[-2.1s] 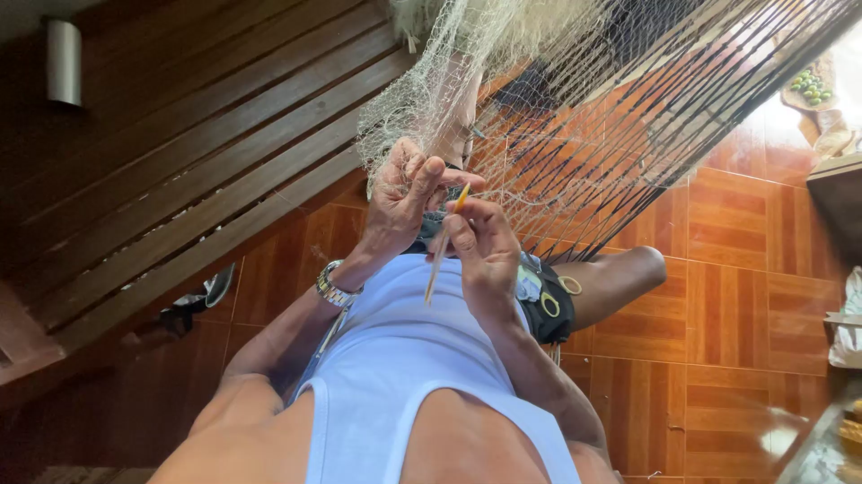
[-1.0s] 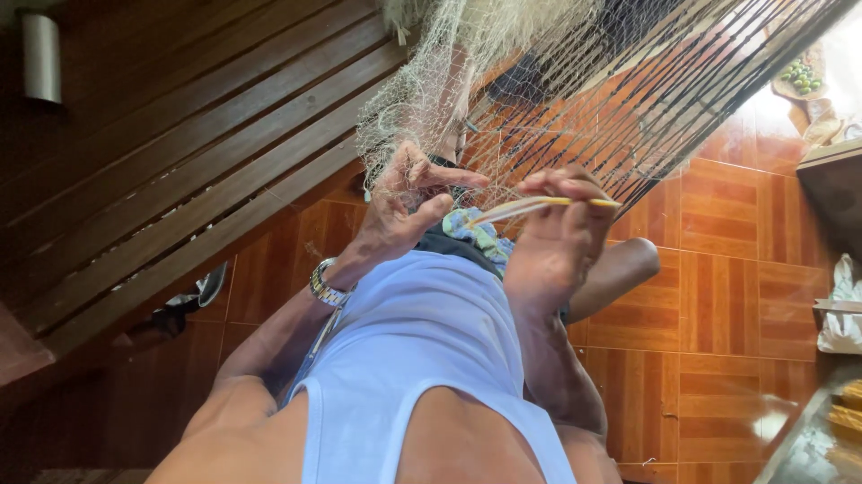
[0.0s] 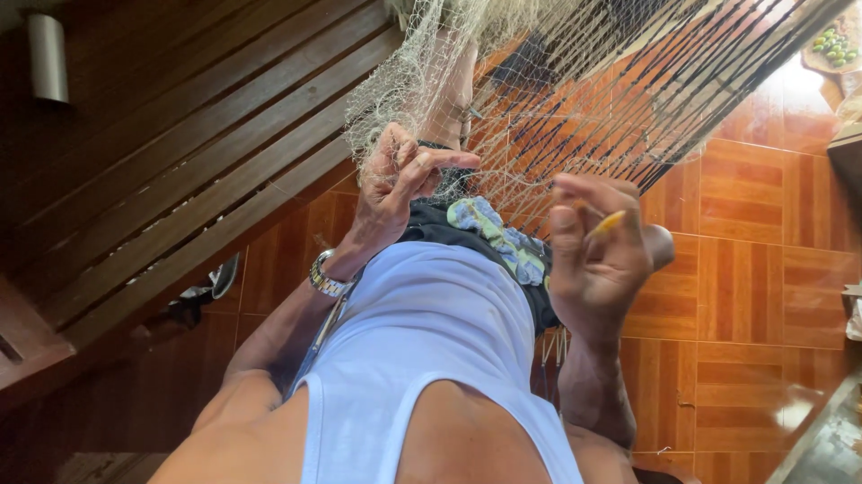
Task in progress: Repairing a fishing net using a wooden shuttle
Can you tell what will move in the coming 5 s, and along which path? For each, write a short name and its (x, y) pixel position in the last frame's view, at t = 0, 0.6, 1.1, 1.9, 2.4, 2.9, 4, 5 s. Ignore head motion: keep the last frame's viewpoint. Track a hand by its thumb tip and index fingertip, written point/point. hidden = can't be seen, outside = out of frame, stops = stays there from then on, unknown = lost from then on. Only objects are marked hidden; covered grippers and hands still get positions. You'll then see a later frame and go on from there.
wooden netting shuttle: (595, 234) (526, 250) (530, 257) (499, 271) (479, 273) (463, 264) (453, 193) (453, 145)
white nylon fishing net: (414, 83) (409, 86) (407, 82) (416, 69) (418, 65) (407, 65) (394, 64) (400, 68)
left hand: (427, 152)/(404, 172) (420, 151)/(411, 158) (417, 149)/(411, 152) (443, 157)/(411, 154) (446, 156)/(417, 157) (450, 169)/(452, 141) (412, 145)/(398, 141) (420, 146)/(406, 154)
right hand: (564, 206)/(567, 183) (493, 225)/(484, 217) (483, 229)/(472, 222) (456, 240)/(440, 232) (436, 240)/(422, 235) (435, 233)/(425, 224) (459, 201)/(455, 189) (474, 146)/(458, 138)

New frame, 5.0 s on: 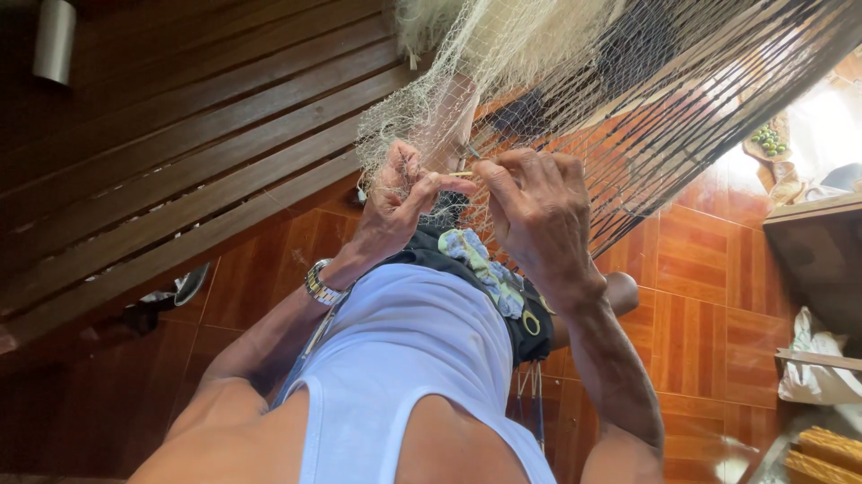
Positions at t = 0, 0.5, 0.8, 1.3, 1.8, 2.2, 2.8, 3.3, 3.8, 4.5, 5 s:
wooden netting shuttle: (469, 175) (453, 194) (463, 200) (463, 298) (545, 313) (531, 263) (509, 288) (493, 294) (489, 300) (485, 299) (485, 292)
white nylon fishing net: (430, 101) (434, 100) (444, 100) (441, 101) (441, 110) (442, 107) (441, 105) (438, 103) (457, 107) (454, 106) (447, 101)
left hand: (438, 172)/(423, 177) (446, 183)/(434, 188) (443, 193)/(430, 189) (440, 193)/(430, 189) (443, 194)/(432, 183) (447, 187)/(469, 190) (446, 183)/(428, 181) (458, 184)/(423, 180) (462, 185)/(447, 197) (457, 187)/(441, 198) (453, 180)/(419, 185)
right hand: (488, 178)/(475, 169) (461, 199)/(449, 184) (447, 208)/(436, 198) (456, 345)/(457, 325) (543, 323)/(541, 303) (506, 257)/(511, 223) (475, 264)/(465, 255) (464, 267)/(454, 259) (462, 269)/(453, 263) (463, 268)/(451, 266) (456, 270)/(446, 264)

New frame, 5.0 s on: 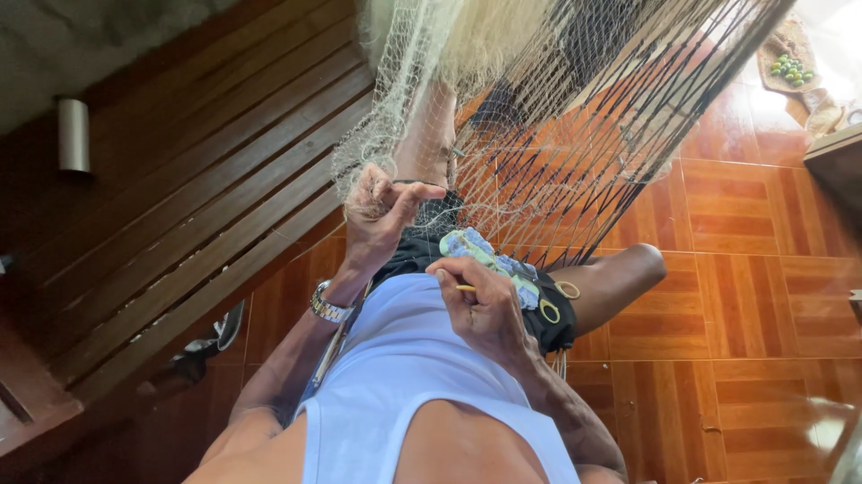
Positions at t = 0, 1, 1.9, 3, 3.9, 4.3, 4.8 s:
wooden netting shuttle: (469, 289) (464, 289) (456, 298) (420, 288) (496, 235) (452, 202) (448, 204)
left hand: (423, 186)/(392, 198) (397, 186)/(379, 188) (415, 193)/(387, 195) (429, 214)/(391, 197) (406, 190)/(395, 198) (409, 195)/(395, 202) (418, 193)/(404, 203)
right hand: (436, 273)/(426, 268) (429, 270)/(419, 264) (426, 276)/(410, 270) (404, 268)/(384, 263) (486, 239)/(479, 211) (465, 215)/(455, 200) (461, 211)/(451, 203)

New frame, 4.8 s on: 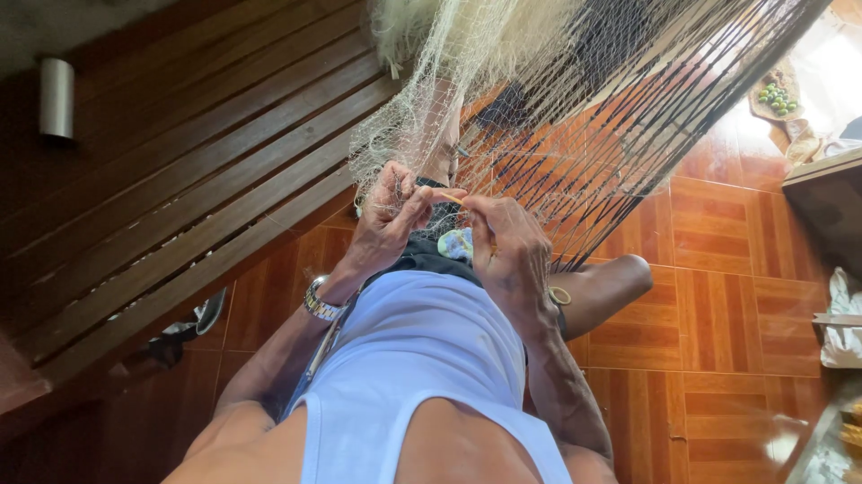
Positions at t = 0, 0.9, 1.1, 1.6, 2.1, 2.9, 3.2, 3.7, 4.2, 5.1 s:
wooden netting shuttle: (461, 203) (452, 218) (478, 222) (520, 287) (551, 262) (487, 254) (473, 247) (471, 241) stops
left hand: (429, 189)/(415, 198) (440, 207)/(426, 209) (457, 208)/(442, 208) (431, 200)/(419, 203) (431, 201)/(417, 201) (439, 198)/(425, 199) (434, 199)/(420, 200) (434, 201)/(422, 204) stops
right hand: (473, 211)/(464, 202) (449, 219)/(445, 205) (452, 227)/(446, 221) (544, 330)/(556, 315) (534, 248)/(525, 220) (473, 233)/(468, 200) (463, 223)/(456, 186) (458, 214)/(441, 187) (455, 211)/(445, 182) (458, 208)/(442, 195)

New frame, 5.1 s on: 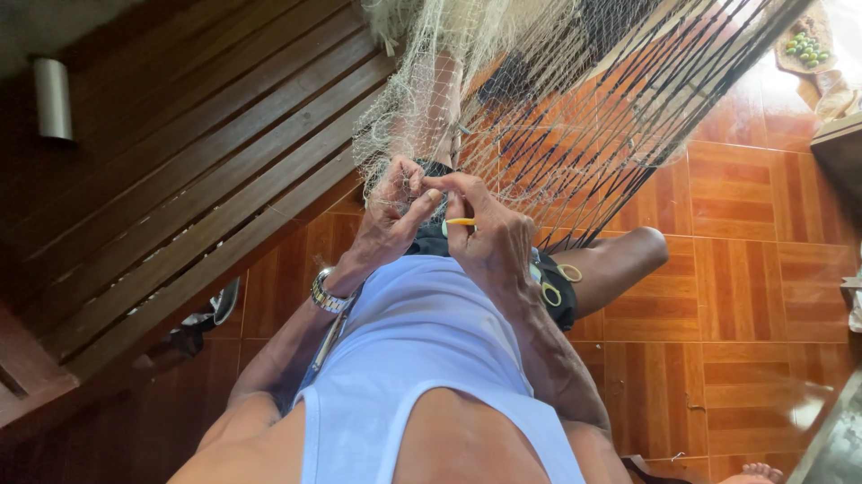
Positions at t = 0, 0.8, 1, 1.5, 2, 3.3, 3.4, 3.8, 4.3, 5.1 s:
wooden netting shuttle: (466, 223) (484, 236) (481, 238) (476, 244) (479, 243) (492, 241) (491, 241) (478, 246) (529, 236) (624, 238)
white nylon fishing net: (418, 106) (407, 102) (406, 101) (402, 98) (402, 99) (401, 95) (401, 95) (400, 97) (397, 93) (391, 98)
left hand: (432, 190)/(419, 195) (427, 179)/(409, 185) (435, 174)/(410, 183) (445, 179)/(413, 179) (441, 173)/(431, 174) (438, 177)/(412, 175) (440, 176)/(413, 174) (436, 177)/(409, 175) (412, 165)/(389, 168) (407, 168)/(382, 176)
right hand: (453, 192)/(435, 179) (460, 204)/(453, 187) (455, 206)/(446, 194) (452, 208)/(441, 198) (458, 211)/(445, 207) (466, 207)/(454, 204) (465, 209)/(452, 206) (454, 213)/(442, 210) (518, 220)/(493, 183) (634, 252)/(634, 198)

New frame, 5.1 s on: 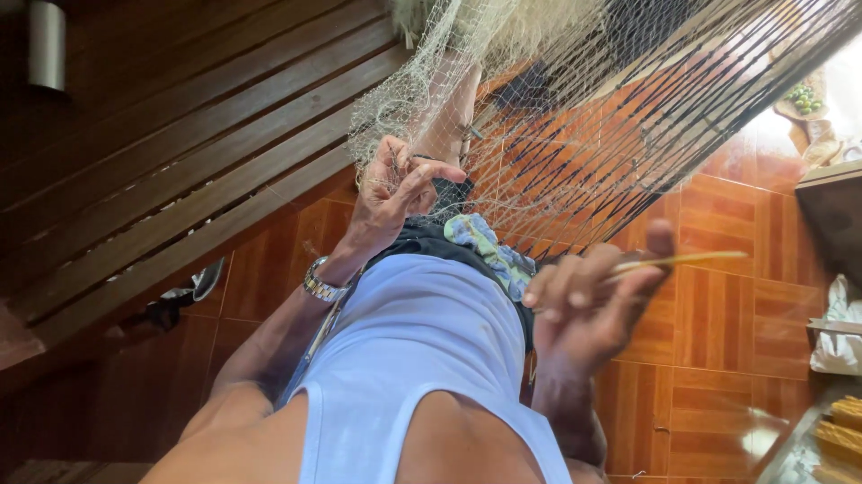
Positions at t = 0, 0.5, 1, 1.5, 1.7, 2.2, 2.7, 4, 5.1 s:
wooden netting shuttle: (644, 265) (519, 287) (407, 360) (557, 320) (595, 240) (533, 219) (471, 191) (468, 169) (428, 184)
white nylon fishing net: (418, 94) (422, 91) (425, 89) (424, 84) (425, 82) (415, 80) (415, 76) (415, 83) (423, 83)
left hand: (425, 167)/(398, 173) (438, 177)/(407, 163) (470, 200)/(463, 155) (418, 162)/(399, 165) (422, 160)/(437, 156) (419, 163)/(414, 160) (420, 166)/(413, 163) (419, 168)/(407, 168) (434, 177)/(422, 178)
right hand: (653, 280)/(658, 227) (515, 294)/(495, 273) (416, 354)/(378, 340) (526, 319)/(536, 303) (582, 247)/(589, 233) (529, 224)/(513, 205) (503, 201)/(484, 189) (492, 172)/(478, 165) (435, 188)/(424, 171)

